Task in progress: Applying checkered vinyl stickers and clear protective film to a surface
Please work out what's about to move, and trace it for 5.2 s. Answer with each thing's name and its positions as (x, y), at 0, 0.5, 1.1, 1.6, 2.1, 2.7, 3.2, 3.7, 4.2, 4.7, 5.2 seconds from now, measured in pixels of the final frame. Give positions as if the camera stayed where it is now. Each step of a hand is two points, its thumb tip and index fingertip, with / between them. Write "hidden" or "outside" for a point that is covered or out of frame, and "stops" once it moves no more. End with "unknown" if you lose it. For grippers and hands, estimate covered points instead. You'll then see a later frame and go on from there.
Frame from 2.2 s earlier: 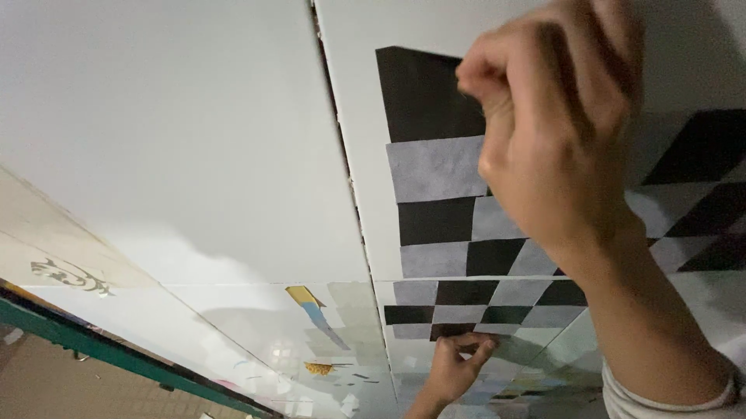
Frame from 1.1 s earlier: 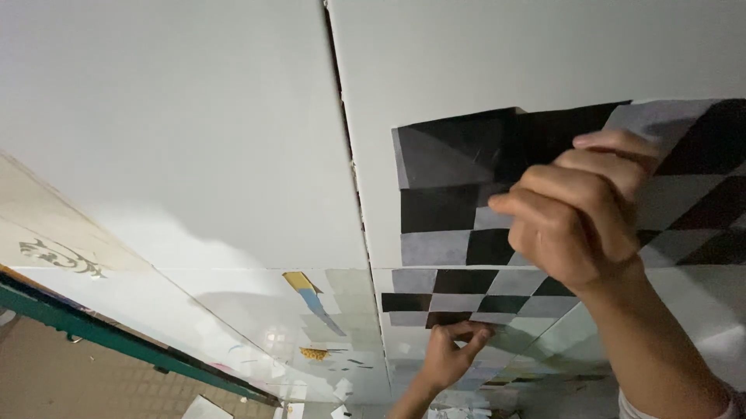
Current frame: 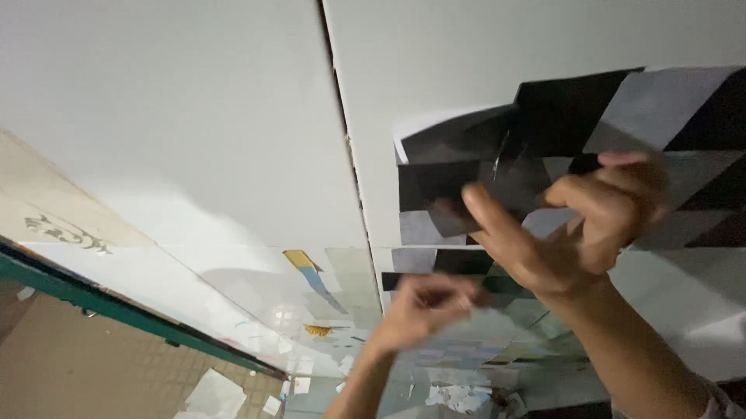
black square vinyl sticker: (478, 165) (478, 151) (459, 120) (500, 60) (535, 62) (513, 327) (528, 345) (535, 321) (534, 320) (535, 315) (535, 312)
gray square vinyl sticker: (425, 122) (413, 129) (410, 146) (441, 137) stops
left hand: (469, 304)/(475, 295) (402, 154)/(416, 163) (400, 155)/(411, 163) (404, 157)/(413, 167) (397, 161)/(404, 167) (508, 343)/(500, 318) (512, 338)/(507, 341) (516, 306)/(510, 307) (513, 300)/(510, 307) (511, 299)/(511, 309) (510, 301)/(508, 313)
right hand: (462, 218)/(470, 196) (472, 183)/(485, 177) (494, 94)/(505, 131) (581, 6)/(623, 131) (701, 42)/(694, 72) (515, 358)/(515, 337) (536, 345)/(538, 334) (552, 313)/(560, 310) (551, 310)/(558, 312) (551, 307)/(559, 310) (551, 302)/(559, 304)

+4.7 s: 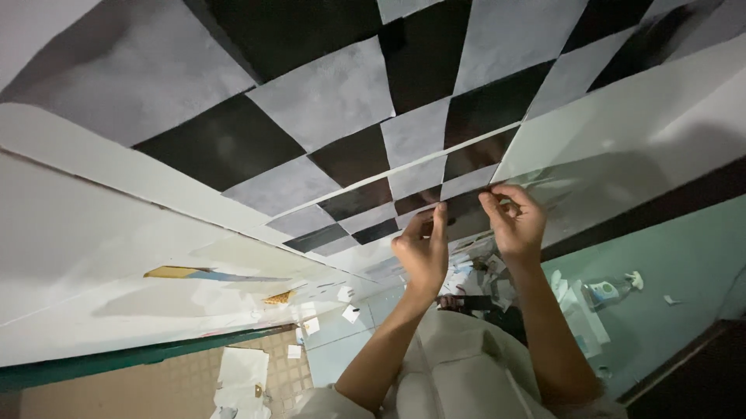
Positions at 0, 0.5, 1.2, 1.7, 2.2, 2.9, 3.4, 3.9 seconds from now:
left hand: (440, 207)/(443, 218) (440, 208)/(443, 221) (443, 207)/(449, 227) (450, 210)/(446, 221) (450, 215)/(443, 222) (445, 215)/(441, 222) (443, 233)/(441, 241) (345, 240)/(332, 239)
right hand: (485, 196)/(493, 194) (482, 192)/(491, 190) (481, 192)/(489, 191) (476, 195)/(488, 200) (472, 206)/(491, 206) (465, 215)/(483, 216) (447, 223)/(443, 217) (489, 196)/(479, 197)

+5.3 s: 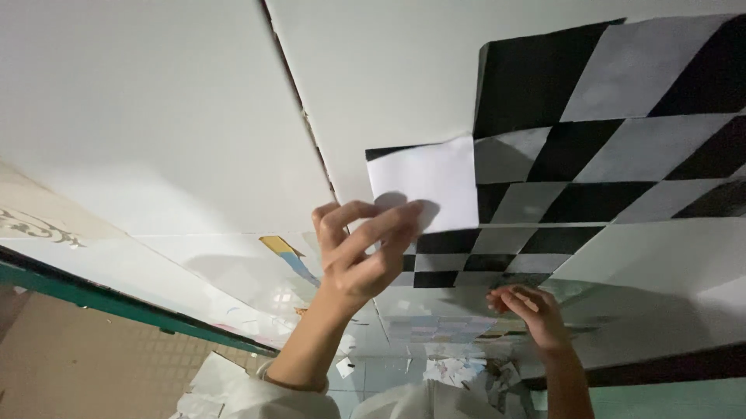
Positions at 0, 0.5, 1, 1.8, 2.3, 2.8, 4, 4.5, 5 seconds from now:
gray square vinyl sticker: (429, 184) (429, 306) (411, 302) (479, 331) (461, 340) (458, 339) (461, 343) stops
left hand: (412, 203)/(404, 240) (408, 290)/(407, 292) (413, 319)/(401, 295) (466, 313)/(466, 314) (449, 325)/(450, 327) stops
right hand: (505, 295)/(491, 295) (483, 303)/(473, 304) (432, 312)/(435, 303) (519, 299)/(521, 295) (524, 300)/(525, 295) (523, 302)/(521, 296) (535, 285)/(559, 273) (537, 286)/(558, 274) (545, 284)/(556, 272)

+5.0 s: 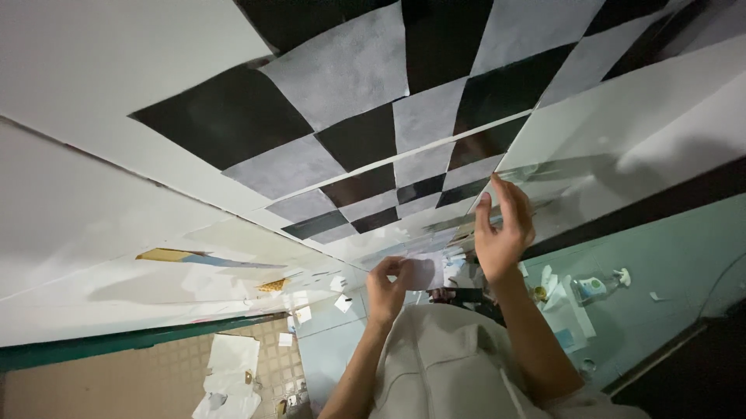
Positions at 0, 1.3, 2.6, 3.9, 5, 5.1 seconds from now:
gray square vinyl sticker: (423, 272) (442, 276) (450, 243) (451, 241) (463, 230) (463, 229)
left hand: (406, 261)/(410, 261) (428, 241)/(423, 262) (445, 206)/(430, 231) (445, 207)/(430, 232) (444, 222)/(442, 221) (441, 220)/(440, 220)
right hand: (486, 193)/(493, 177) (488, 190)/(489, 192) (470, 198)/(485, 194) (459, 195)/(494, 195) (482, 186)/(494, 187) (475, 204)/(485, 201)

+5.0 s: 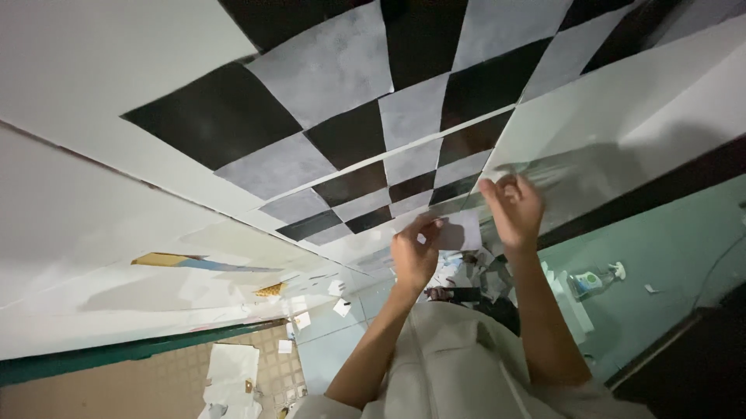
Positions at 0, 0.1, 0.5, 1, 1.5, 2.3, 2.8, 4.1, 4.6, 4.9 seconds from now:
gray square vinyl sticker: (458, 230) (458, 230) (462, 226) (456, 213) (455, 211) (451, 209) (451, 207) (436, 234) stops
left hand: (439, 224)/(438, 223) (436, 222)/(436, 221) (445, 218)/(441, 217) (438, 208)/(434, 211) (438, 206)/(435, 210) (438, 206)/(433, 214) (432, 215)/(424, 223) (434, 221)/(440, 217) (431, 222)/(437, 215) (438, 227)/(443, 218)
right hand: (475, 187)/(487, 187) (469, 205)/(479, 202) (478, 209)/(484, 209) (470, 197)/(472, 197) (469, 197)/(472, 199) (461, 198)/(482, 200) (465, 200)/(482, 210) outside outside outside

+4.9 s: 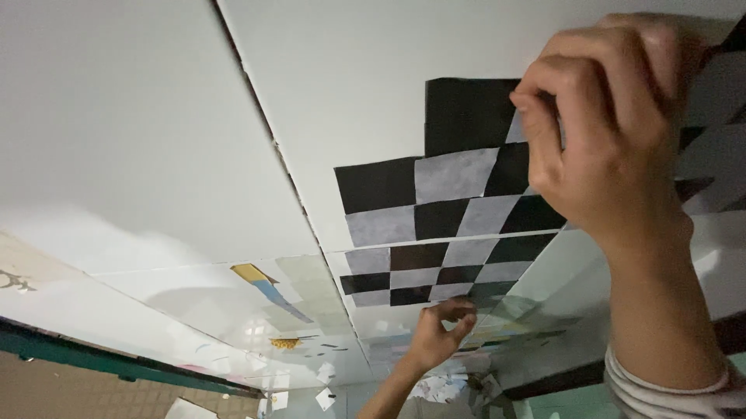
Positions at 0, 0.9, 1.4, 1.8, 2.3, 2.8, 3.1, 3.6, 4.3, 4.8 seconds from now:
black square vinyl sticker: (469, 115) (502, 122) (486, 139) (469, 157) (475, 151) (470, 169) (473, 189) (471, 199) (456, 194) (455, 200)
gray square vinyl sticker: (519, 126) (548, 118) (557, 119) (552, 121) (548, 119) (545, 118) (545, 120) (538, 123) (562, 105) (562, 105)
left hand: (476, 316)/(479, 311) (476, 116)/(489, 113) (459, 160)/(473, 164) (428, 177)/(459, 184) (453, 151)/(468, 160) (436, 185)/(463, 194) (466, 214)/(475, 214) (456, 242)/(481, 236) (445, 271)/(463, 264) (417, 188)/(417, 195)
right hand: (525, 63)/(536, 89) (556, 65)/(550, 82) (565, 63)/(569, 102) (560, 72)/(566, 102) (534, 77)/(558, 91) (530, 83)/(549, 83) (533, 85)/(549, 81) (534, 92)/(554, 85) (468, 222)/(459, 223) (459, 232)/(471, 231)

